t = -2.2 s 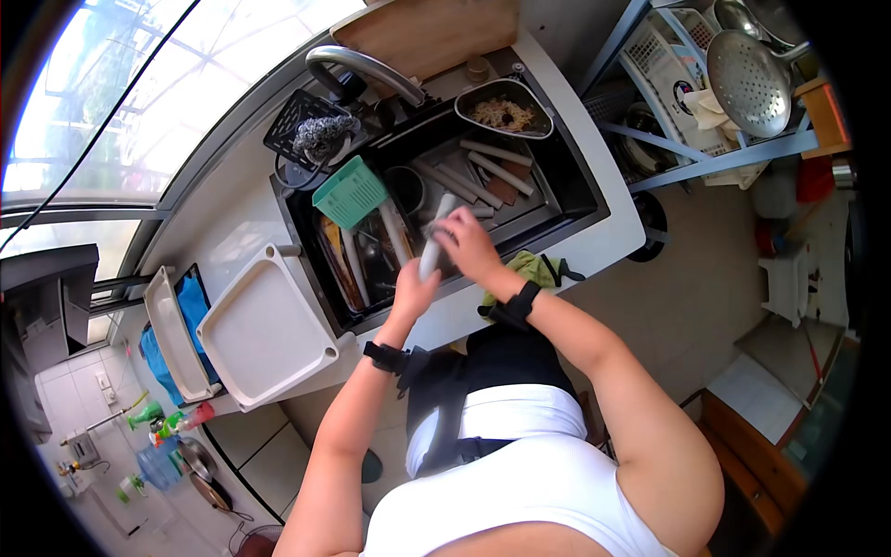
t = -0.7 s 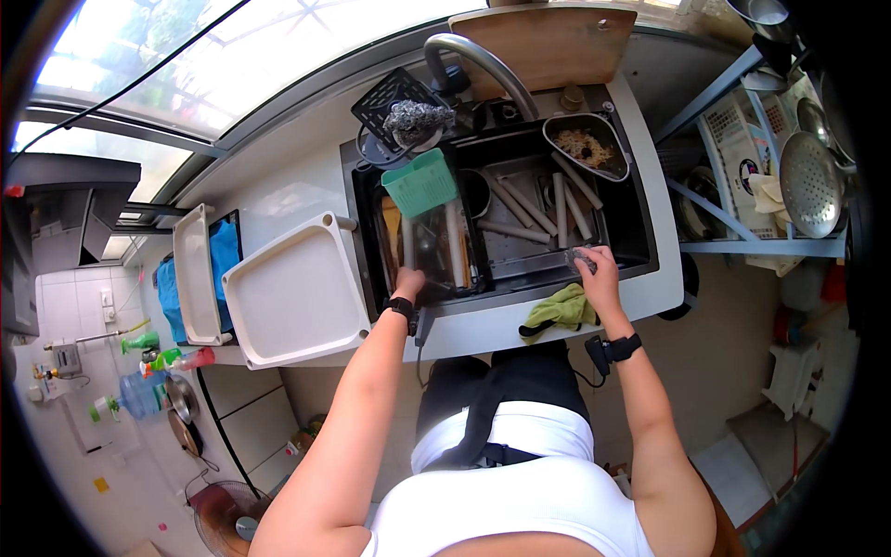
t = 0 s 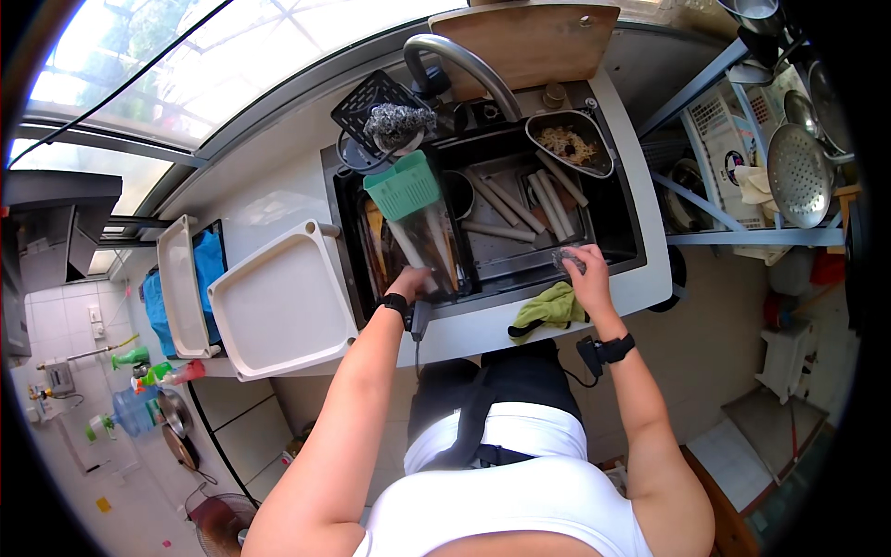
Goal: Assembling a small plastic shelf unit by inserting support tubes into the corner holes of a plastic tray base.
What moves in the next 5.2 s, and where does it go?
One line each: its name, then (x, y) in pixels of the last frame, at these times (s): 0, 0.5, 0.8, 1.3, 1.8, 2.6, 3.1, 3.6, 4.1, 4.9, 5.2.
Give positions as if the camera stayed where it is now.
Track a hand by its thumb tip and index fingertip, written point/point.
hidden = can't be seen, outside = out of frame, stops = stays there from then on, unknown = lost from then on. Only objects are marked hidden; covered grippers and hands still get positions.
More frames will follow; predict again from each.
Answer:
white plastic support tube: (408, 248) (406, 259) (448, 250) (496, 247) (493, 259) (471, 250) (481, 244) (483, 263) (482, 259) (537, 205) (537, 205)
steel wool scrubber: (555, 254) (545, 251) (502, 252) (478, 272) (513, 231) (530, 242) (466, 274) (497, 235) (534, 232) (558, 256) (567, 264)
left hand: (431, 267)/(426, 268) (410, 282)/(397, 280) (440, 283)/(430, 275) (479, 282)/(469, 266) (478, 284)/(468, 267) (460, 277)/(450, 274) (471, 280)/(460, 266) (471, 290)/(460, 275) (479, 287)/(465, 268) (446, 263)/(443, 261) (447, 252)/(439, 246)

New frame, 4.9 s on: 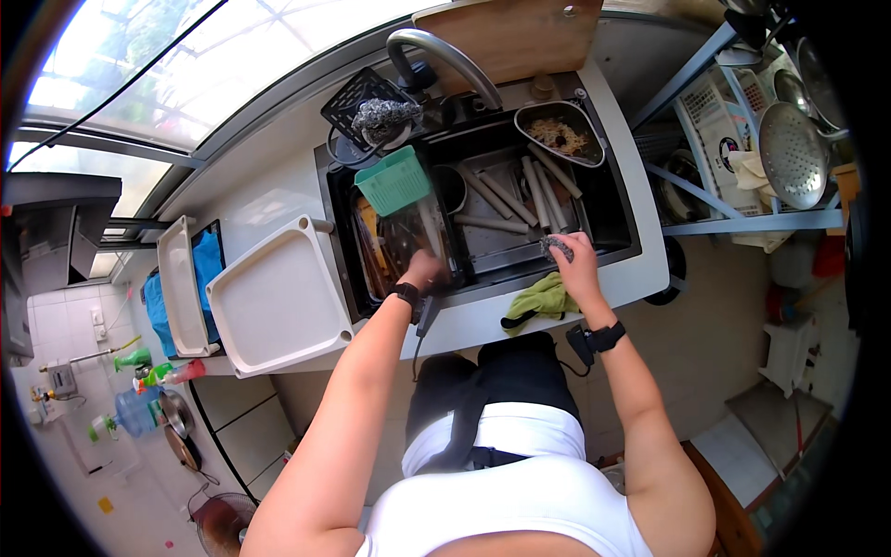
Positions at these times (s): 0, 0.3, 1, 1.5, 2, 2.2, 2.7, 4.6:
white plastic support tube: (432, 231) (433, 224) (425, 235) (393, 245) (458, 244) (478, 242) (485, 238) (477, 237)
steel wool scrubber: (553, 247) (562, 255) (568, 260) (552, 255) (480, 258) (486, 230) (462, 266) (462, 266)
left hand: (442, 257)/(440, 255) (444, 246)/(436, 241) (444, 255)/(441, 262) (396, 260)/(383, 267) (448, 267)/(439, 267) (465, 269)/(454, 256) (468, 273)/(460, 258) (467, 273)/(461, 260)

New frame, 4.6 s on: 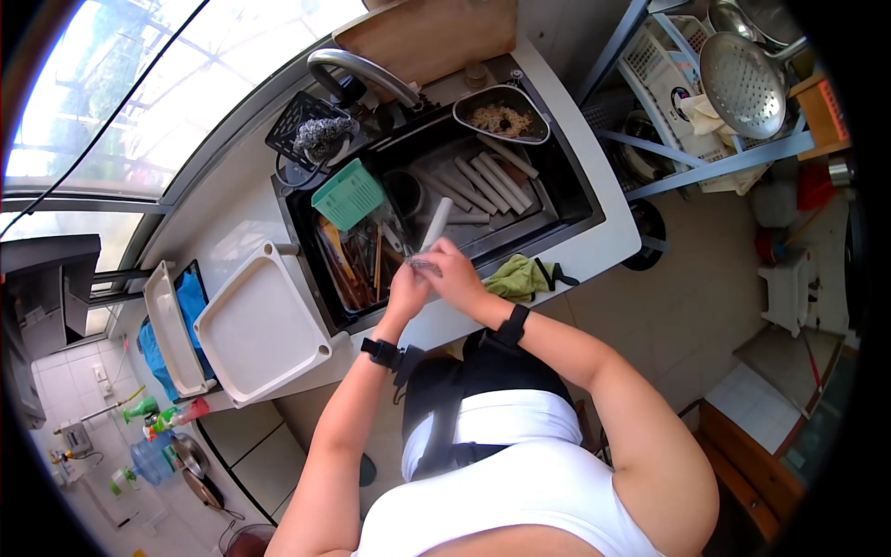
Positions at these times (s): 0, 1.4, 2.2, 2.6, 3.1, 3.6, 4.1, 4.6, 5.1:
white plastic support tube: (433, 234) (399, 241) (427, 249) (420, 262) (422, 256) (444, 194) stops
steel wool scrubber: (422, 265) (424, 249) (421, 249) (435, 228) (432, 240) (527, 244) (492, 230) (392, 257) (392, 257)
left hand: (432, 271)/(423, 259) (431, 270)/(419, 250) (413, 278)/(399, 279) (415, 283)/(402, 286) (416, 280)/(407, 286) (457, 249)/(429, 228) (364, 300)/(349, 290) (377, 307)/(361, 291) (375, 320)/(365, 301)
right hand: (420, 267)/(418, 257) (405, 258)/(417, 236) (423, 259)/(417, 245) (434, 227)/(433, 218) (432, 245)/(428, 236) (513, 247)/(511, 235) (476, 244)/(478, 220) (424, 278)/(428, 258) (646, 342)/(656, 318)

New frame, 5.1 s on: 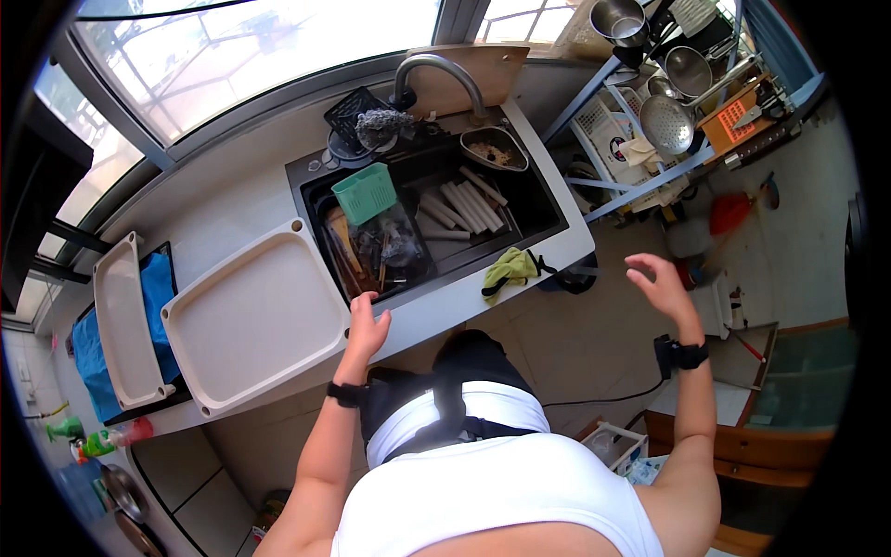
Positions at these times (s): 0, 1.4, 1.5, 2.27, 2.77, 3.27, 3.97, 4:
green cloth with black trim: (512, 269) (528, 268) (559, 253) (518, 133) stops
left hand: (385, 309)/(374, 292) (433, 250)/(434, 247) (420, 250)/(421, 247) (380, 262)/(381, 258) (426, 243)/(429, 242) (423, 254)/(426, 252) (417, 167)/(414, 154) (418, 160)/(414, 146)
right hand: (630, 270)/(631, 256) (553, 265)/(544, 255) (579, 255)/(573, 242) (558, 129)/(564, 119) (477, 212)/(474, 205) (461, 237)/(468, 236) (495, 222)/(499, 222) (497, 224)/(502, 225)

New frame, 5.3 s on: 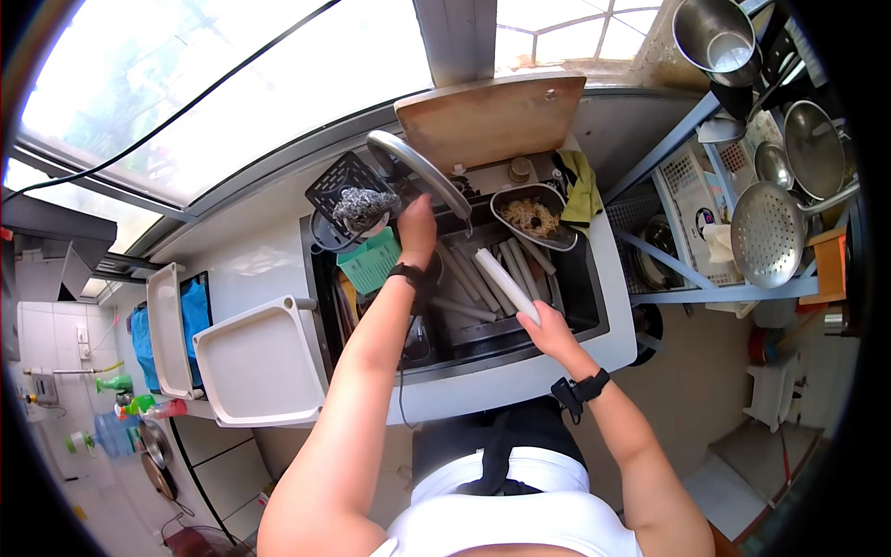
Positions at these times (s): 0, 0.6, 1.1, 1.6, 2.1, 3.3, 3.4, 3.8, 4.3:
white plastic support tube: (508, 287) (478, 254) (490, 268) (488, 269) (469, 264) (433, 283) (434, 282) (459, 277) (481, 250)
left hand: (427, 203)/(430, 194) (481, 246)/(493, 253) (476, 229)/(481, 232) (447, 222)/(454, 228) (449, 280)/(444, 287) (418, 310)/(409, 302) (421, 307)/(413, 299) (430, 310)/(422, 295) (429, 321)/(423, 306)
right hand: (518, 312)/(530, 311) (489, 277)/(496, 259) (508, 297)/(513, 279) (511, 290)/(514, 277) (499, 235)/(499, 244) (471, 239)/(465, 249) (471, 244)/(467, 246) (474, 256)/(478, 246) (474, 253)/(481, 237)

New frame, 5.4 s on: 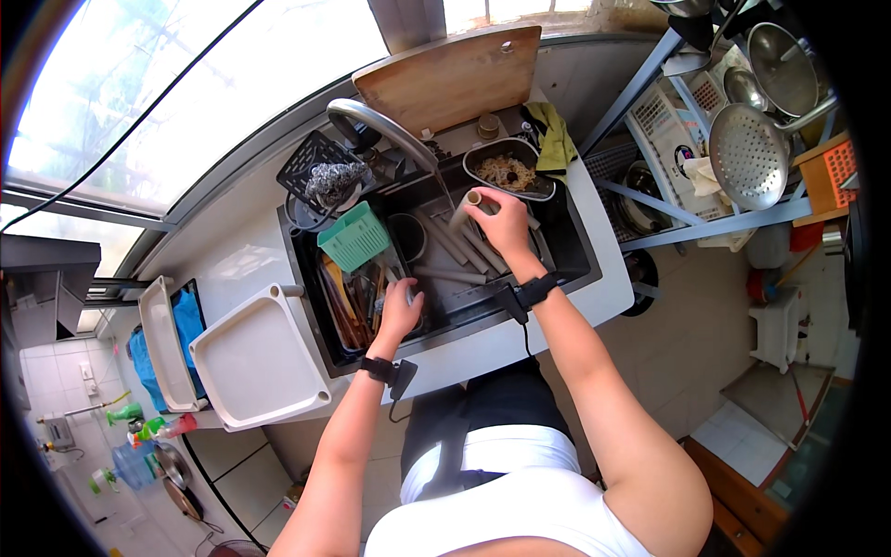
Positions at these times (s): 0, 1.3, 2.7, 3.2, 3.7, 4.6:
white plastic support tube: (464, 213) (519, 275) (533, 281) (503, 284) (343, 356) (321, 357)
left hand: (420, 292)/(413, 277) (390, 302)/(382, 285) (410, 222)/(408, 205) (350, 360)/(347, 345) (308, 379)/(313, 362) (289, 380)/(279, 369)
right hand: (468, 205)/(475, 190) (541, 274)/(550, 268) (562, 289)/(570, 280) (536, 287)/(544, 281) (389, 368)/(395, 355) (318, 378)/(318, 364)

